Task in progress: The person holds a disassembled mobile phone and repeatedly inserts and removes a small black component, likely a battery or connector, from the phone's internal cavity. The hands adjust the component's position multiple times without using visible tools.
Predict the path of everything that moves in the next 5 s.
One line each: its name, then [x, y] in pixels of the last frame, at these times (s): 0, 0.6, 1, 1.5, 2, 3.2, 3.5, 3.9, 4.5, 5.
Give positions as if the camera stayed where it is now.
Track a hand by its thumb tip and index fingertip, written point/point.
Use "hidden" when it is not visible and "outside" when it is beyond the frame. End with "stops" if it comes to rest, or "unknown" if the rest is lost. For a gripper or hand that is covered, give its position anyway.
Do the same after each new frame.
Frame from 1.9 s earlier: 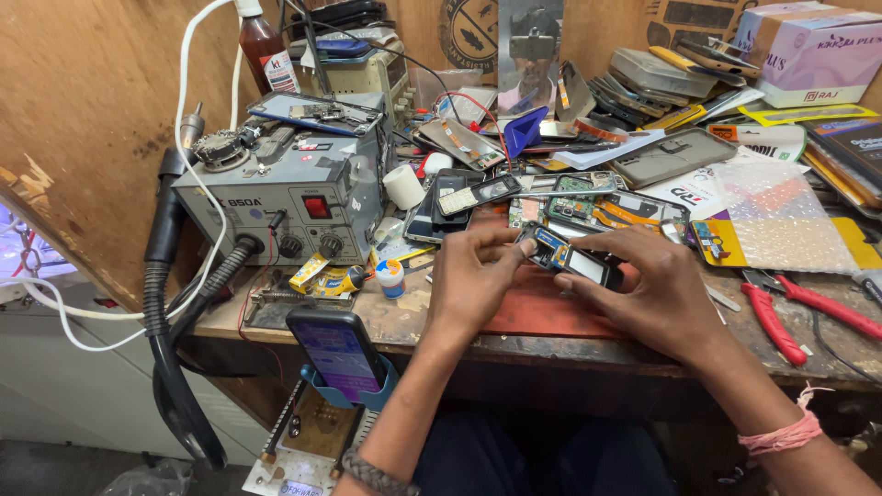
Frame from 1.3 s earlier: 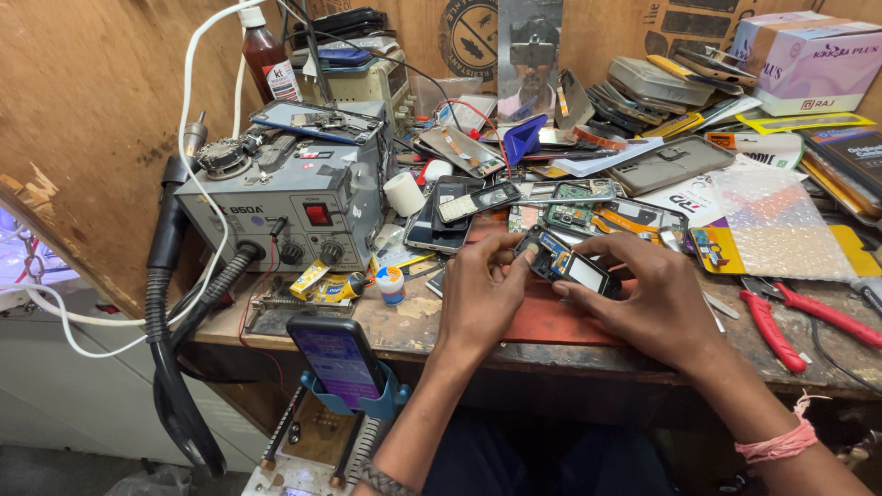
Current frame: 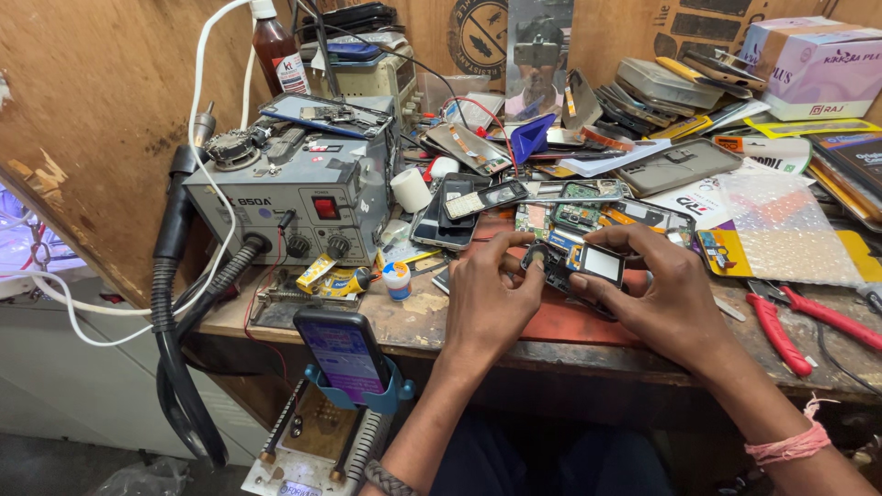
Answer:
right hand: [577, 281]/[592, 238] [574, 291]/[594, 247] [575, 295]/[593, 245] [571, 297]/[590, 247] [573, 292]/[587, 244] [570, 295]/[583, 252] [562, 285]/[574, 248] [545, 256]/[554, 242] [543, 256]/[545, 237] [546, 242]/[547, 234]

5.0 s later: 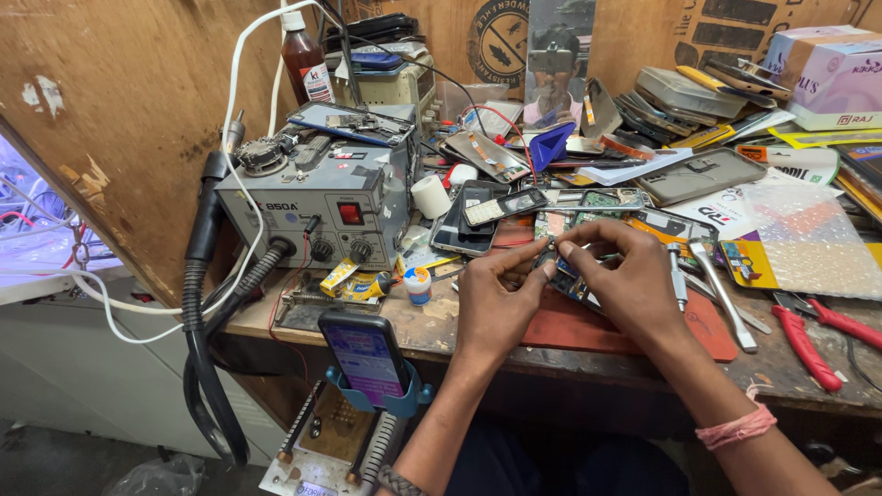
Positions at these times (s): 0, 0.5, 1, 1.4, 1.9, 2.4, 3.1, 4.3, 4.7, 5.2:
disassembled black mobile phone: [579, 284] [582, 289] [581, 291] [576, 293] [577, 292] [577, 294] [570, 299] [562, 297] [561, 296] [569, 294]
left hand: [550, 265]/[542, 238] [551, 263]/[547, 235] [546, 251]/[546, 232] [539, 251]/[533, 243] [538, 251]/[538, 235] [537, 256]/[540, 237] [535, 252]/[534, 244] [551, 257]/[536, 260] [551, 255]/[538, 255] [543, 247]/[543, 235]
right hand: [565, 250]/[566, 242] [562, 250]/[558, 243] [560, 247]/[556, 242] [555, 253]/[549, 244] [552, 244]/[549, 244] [551, 249]/[550, 243] [547, 254]/[549, 243] [562, 259]/[552, 237] [561, 257]/[554, 231] [556, 249]/[559, 234]

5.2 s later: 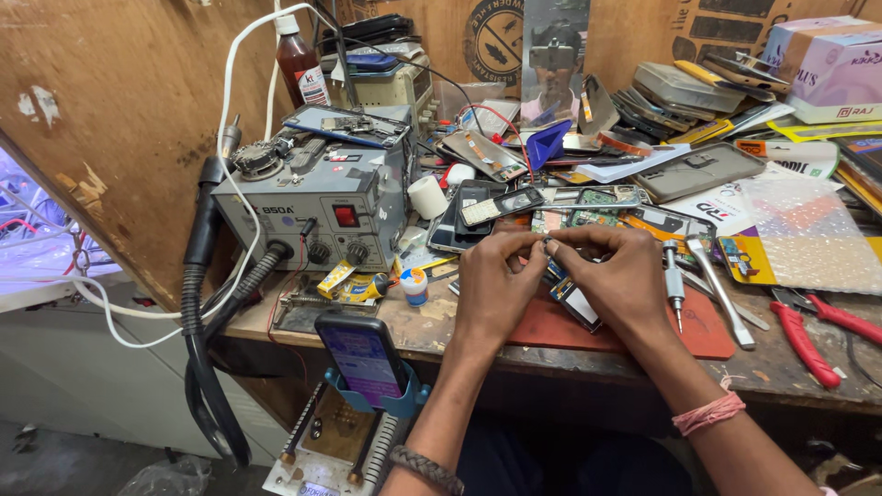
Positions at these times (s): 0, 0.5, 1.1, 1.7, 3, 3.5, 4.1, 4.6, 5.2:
disassembled black mobile phone: [568, 292] [574, 291] [570, 292] [570, 293] [583, 299] [585, 302] [581, 295] stops
left hand: [541, 245]/[541, 233] [539, 246]/[548, 230] [539, 249]/[546, 230] [540, 241]/[539, 235] [557, 272]/[535, 274] [555, 276]/[534, 278] [550, 272]/[532, 279] [549, 273]/[536, 273] [521, 238]/[525, 232]
right hand: [554, 246]/[557, 232] [558, 245]/[559, 235] [554, 245]/[557, 236] [551, 249]/[554, 240] [594, 321]/[587, 271] [597, 328]/[604, 282] [590, 320]/[594, 270] [593, 313]/[601, 276] [596, 314]/[600, 276]

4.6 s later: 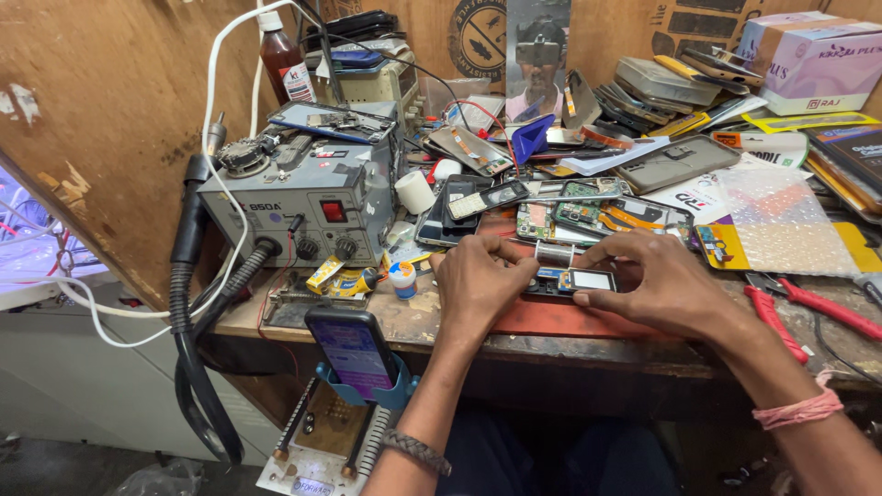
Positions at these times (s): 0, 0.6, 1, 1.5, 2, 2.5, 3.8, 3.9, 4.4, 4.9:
small black plastic component: hidden [503, 266] [503, 266] [514, 264] [525, 277] [529, 278] stops
left hand: [532, 264]/[519, 264] [504, 230]/[507, 224] [479, 270]/[508, 243] [504, 284]/[506, 255] [516, 288]/[524, 269] [522, 289]/[528, 266] [530, 286]/[541, 248] stops

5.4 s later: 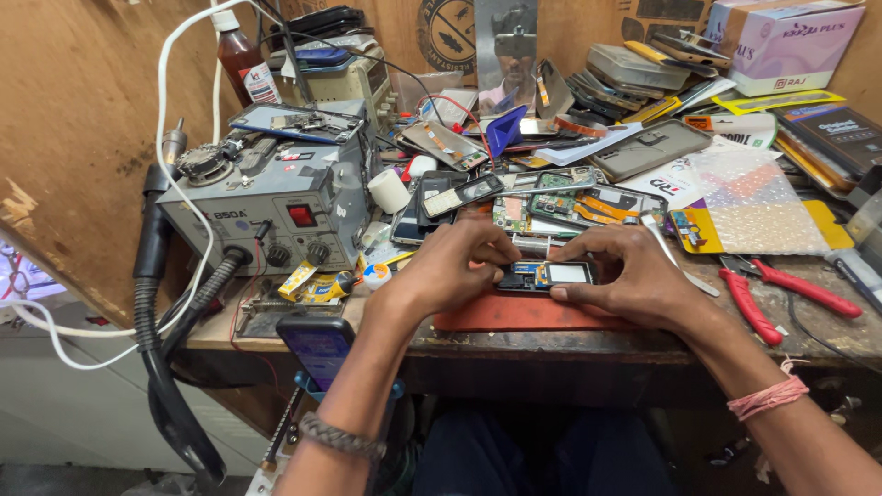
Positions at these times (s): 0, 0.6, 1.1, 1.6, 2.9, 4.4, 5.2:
disassembled black mobile phone: [543, 277] [543, 278] [543, 276] [541, 276] [548, 270] [543, 258] [538, 261]
small black plastic component: [509, 277] [507, 278] [507, 276] [504, 275] [508, 265] stops
left hand: [494, 274]/[512, 253] [497, 282]/[489, 275] [498, 281]/[499, 257] [495, 275]/[490, 244] [501, 270]/[499, 245] stops
right hand: [557, 296]/[556, 259] [558, 299]/[556, 255] [558, 298]/[555, 257] [557, 299]/[553, 257] [559, 295]/[564, 259] [523, 269]/[534, 238] [516, 264]/[521, 244]

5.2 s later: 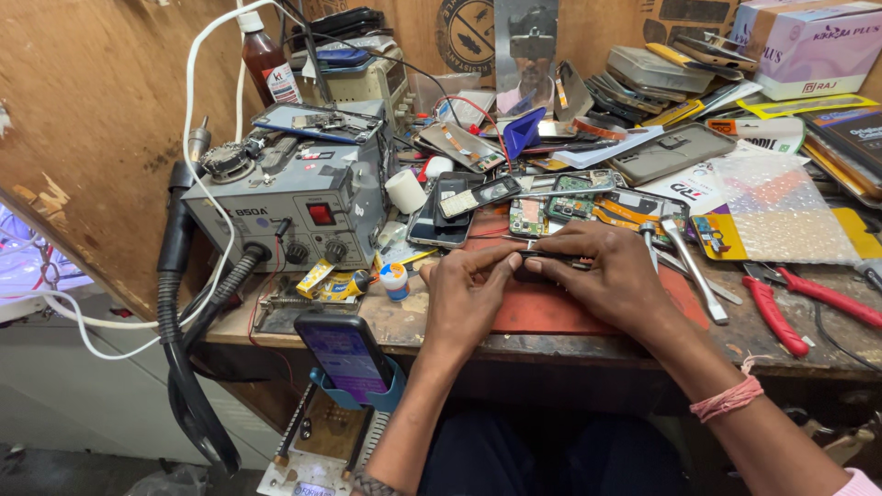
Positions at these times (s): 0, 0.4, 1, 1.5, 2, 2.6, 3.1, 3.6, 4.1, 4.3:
disassembled black mobile phone: [554, 263] [555, 264] [561, 274] [566, 277] [566, 277] [565, 278] [562, 281] [559, 279] stops
small black plastic component: [525, 262] [527, 261] [530, 251] [530, 255] [534, 258] [533, 259] [525, 266] [495, 273] hidden hidden
left hand: [517, 260]/[518, 245] [519, 259]/[516, 247] [525, 264]/[516, 248] [538, 272]/[524, 248] [519, 266]/[518, 249] [521, 265]/[517, 245] [540, 287]/[535, 236] [488, 258]/[489, 247] [522, 268]/[518, 241] [518, 270]/[518, 253]
right hand: [532, 266]/[538, 246] [536, 264]/[539, 247] [540, 256]/[541, 244] [544, 249]/[539, 239] [544, 250]/[537, 242] [542, 251]/[538, 245] [549, 246]/[539, 239] [547, 246]/[539, 239] [544, 251]/[540, 241] [545, 259]/[550, 247]

